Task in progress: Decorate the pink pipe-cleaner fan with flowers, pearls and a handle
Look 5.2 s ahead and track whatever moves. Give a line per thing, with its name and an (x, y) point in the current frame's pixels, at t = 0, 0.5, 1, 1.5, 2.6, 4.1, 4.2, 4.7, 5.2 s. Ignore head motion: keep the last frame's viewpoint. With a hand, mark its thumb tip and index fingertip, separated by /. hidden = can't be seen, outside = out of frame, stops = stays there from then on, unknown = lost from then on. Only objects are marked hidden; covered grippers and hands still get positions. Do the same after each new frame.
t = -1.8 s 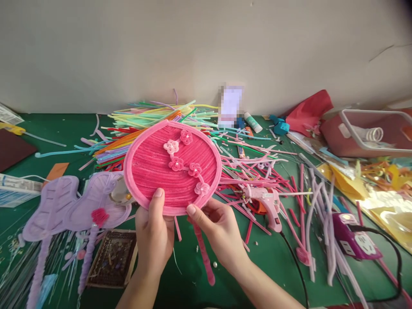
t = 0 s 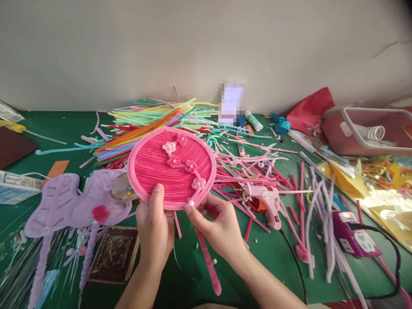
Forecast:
pink pipe-cleaner fan: (171, 169) (170, 169) (165, 168) (149, 170) (159, 169) (155, 170) (153, 169) (154, 169) (158, 169)
left hand: (161, 179)/(167, 178) (160, 180)/(163, 174) (156, 181)/(158, 174) (151, 194)/(160, 194) (151, 183)/(151, 173) (157, 191)/(169, 200) (158, 194)/(171, 205) (153, 190)/(163, 187) unknown
right hand: (184, 208)/(191, 217) (204, 206)/(201, 214) (205, 210)/(200, 219) (193, 209)/(192, 210) (205, 216)/(200, 220) (197, 205)/(192, 207) (197, 203)/(192, 206) (200, 206)/(196, 211) (216, 208)/(216, 223)

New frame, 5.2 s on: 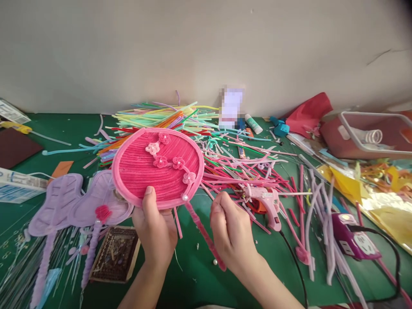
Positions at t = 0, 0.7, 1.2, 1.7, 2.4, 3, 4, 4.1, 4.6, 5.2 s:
pink pipe-cleaner fan: (161, 169) (165, 169) (168, 172) (165, 176) (165, 176) (169, 177) (172, 179) (171, 178) (168, 177) (171, 181)
right hand: (217, 208)/(216, 222) (197, 204)/(196, 208) (206, 183)/(201, 183) (198, 174)/(193, 178) (196, 174)/(194, 177) (197, 171)/(192, 177) (197, 179)/(194, 179) (196, 181)/(194, 183) (205, 185)/(205, 191) (201, 183)/(193, 187)

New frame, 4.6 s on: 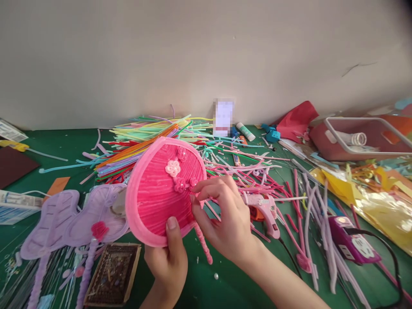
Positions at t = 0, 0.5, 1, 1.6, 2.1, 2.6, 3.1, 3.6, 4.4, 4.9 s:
pink pipe-cleaner fan: (165, 191) (168, 194) (169, 194) (166, 193) (167, 192) (169, 191) (164, 190) (159, 189) (138, 209) (150, 213)
pink hot glue gun: (265, 206) (265, 206) (265, 206) (265, 206) (265, 206) (265, 206) (265, 206) (265, 206) (271, 207) (259, 172)
left hand: (172, 220)/(177, 219) (176, 222)/(179, 216) (175, 222)/(179, 219) (174, 221)/(178, 219) (176, 219)/(180, 219) (175, 217)/(183, 221) (171, 218)/(176, 217) (159, 211)/(157, 203) (105, 210)/(119, 196) (130, 218)/(131, 204)
right hand: (200, 198)/(199, 205) (197, 196)/(189, 201) (193, 201)/(185, 204) (193, 194)/(190, 193) (192, 192)/(187, 199) (195, 188)/(192, 202) (197, 189)/(190, 194) (226, 212)/(229, 221) (271, 223)/(276, 225) (258, 191)/(257, 191)

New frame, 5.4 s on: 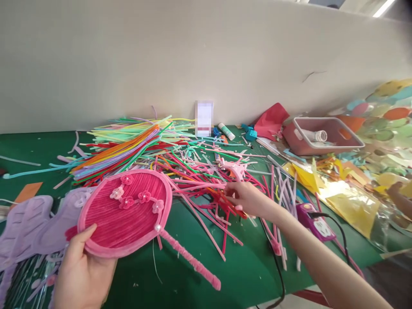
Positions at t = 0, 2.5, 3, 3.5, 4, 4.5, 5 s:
pink pipe-cleaner fan: (126, 213) (122, 193) (125, 199) (125, 198) (129, 198) stops
scissors with red and yellow handles: (228, 203) (195, 233) (190, 214) (191, 211) stops
left hand: (102, 221)/(103, 206) (138, 226)/(129, 225) (140, 234)/(124, 218) (140, 236)/(124, 217) (143, 238)/(127, 214) (142, 238)/(128, 226) (140, 238)/(125, 219)
right hand: (226, 198)/(227, 199) (197, 250)/(194, 216) (196, 223)/(190, 209) (201, 219)/(195, 207) (201, 219)/(196, 204) (202, 217)/(197, 204) (205, 218)/(197, 207)

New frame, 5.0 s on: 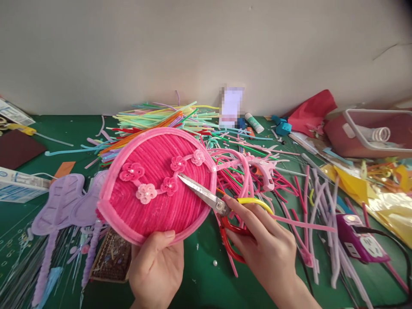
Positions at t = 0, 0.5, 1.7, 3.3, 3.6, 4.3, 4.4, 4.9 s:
pink pipe-cleaner fan: (158, 185) (158, 185) (163, 186) (156, 198) (161, 196) (119, 180) (98, 173) (133, 126)
scissors with red and yellow handles: (222, 207) (224, 209) (224, 208) (223, 218) stops
left hand: (168, 228)/(153, 207) (170, 229)/(153, 205) (169, 227)/(149, 194) (182, 230)/(168, 212) (180, 229)/(169, 212) (94, 185)/(83, 175) (73, 174)/(66, 166) (74, 79)/(87, 91)
right hand: (234, 216)/(227, 203) (237, 218)/(231, 204) (236, 217)/(229, 203) (189, 185)/(184, 182) (192, 182)/(187, 183) (253, 195)/(249, 206) (244, 202)/(250, 216) (212, 165)/(207, 160)

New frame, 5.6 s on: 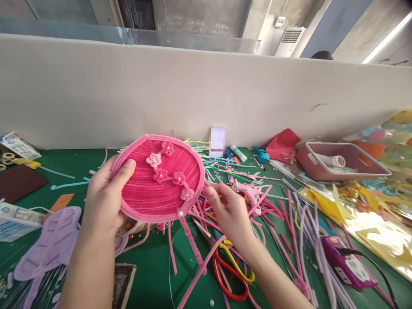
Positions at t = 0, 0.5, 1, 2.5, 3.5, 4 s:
pink pipe-cleaner fan: (158, 179) (160, 189) (177, 209) (187, 215) (181, 203) (193, 215)
left hand: (136, 159)/(135, 154) (146, 168)/(144, 161) (166, 183)/(167, 166) (179, 189)/(173, 171) (177, 201)/(155, 172) (190, 210)/(163, 181)
right hand: (204, 189)/(204, 197) (221, 190)/(219, 193) (202, 176)/(195, 180) (200, 169)/(195, 180) (206, 248)/(198, 231) (218, 216)/(230, 193)

